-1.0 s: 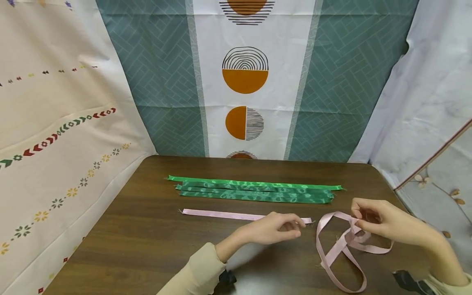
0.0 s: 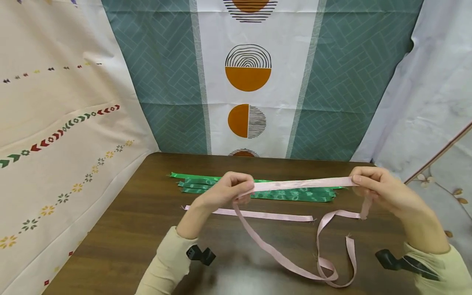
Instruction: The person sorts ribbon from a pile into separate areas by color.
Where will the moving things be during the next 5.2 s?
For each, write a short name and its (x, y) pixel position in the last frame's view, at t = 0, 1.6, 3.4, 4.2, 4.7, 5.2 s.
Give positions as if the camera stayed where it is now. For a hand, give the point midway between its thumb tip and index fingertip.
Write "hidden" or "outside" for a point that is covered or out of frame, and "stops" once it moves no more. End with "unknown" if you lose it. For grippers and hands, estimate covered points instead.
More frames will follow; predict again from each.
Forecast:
long pink satin ribbon: (254, 188) (211, 193) (248, 221) (252, 220) stops
left hand: (248, 192) (72, 194) (117, 212) (123, 208) (116, 209) unknown
right hand: (352, 185) (336, 192) (361, 230) (372, 230) (382, 229) (382, 213)

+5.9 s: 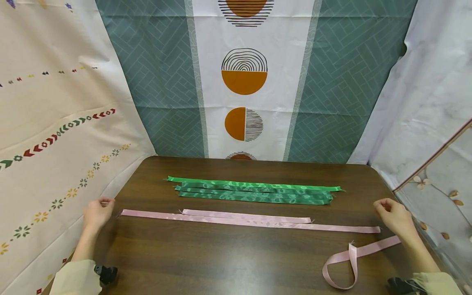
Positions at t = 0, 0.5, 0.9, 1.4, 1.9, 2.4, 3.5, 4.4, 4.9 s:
left hand: (109, 202) (115, 198) (120, 198) (128, 195) (140, 194) (155, 197) (176, 202) (196, 208) (206, 212)
right hand: (375, 205) (373, 203) (367, 201) (362, 198) (355, 200) (350, 207) (350, 216) (353, 225) (355, 230)

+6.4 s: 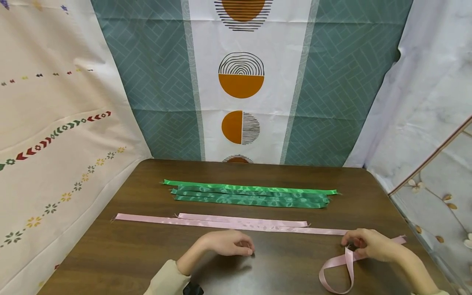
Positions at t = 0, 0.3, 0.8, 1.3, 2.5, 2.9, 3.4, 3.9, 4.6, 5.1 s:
shorter pink satin ribbon: (322, 272) (322, 272) (322, 273) (322, 272) (310, 234) (295, 228) (281, 226) (266, 227) (247, 235) (244, 236)
left hand: (250, 255) (258, 258) (279, 255) (295, 253) (309, 239) (285, 232) (245, 225) (204, 223) (168, 234) (167, 234)
right hand: (347, 252) (344, 249) (336, 255) (339, 260) (319, 230) (312, 227) (320, 230) (324, 233) (321, 242) (318, 244)

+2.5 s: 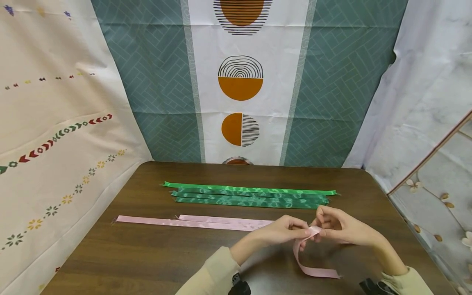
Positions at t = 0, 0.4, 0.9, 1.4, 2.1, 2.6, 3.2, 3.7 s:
shorter pink satin ribbon: (310, 234) (295, 227) (282, 226) (266, 227) (247, 235) stops
left hand: (309, 239) (285, 231) (246, 226) (205, 224) (169, 235) stops
right hand: (319, 230) (312, 227) (320, 229) (323, 232) (321, 242) (318, 244) (322, 241) (323, 240)

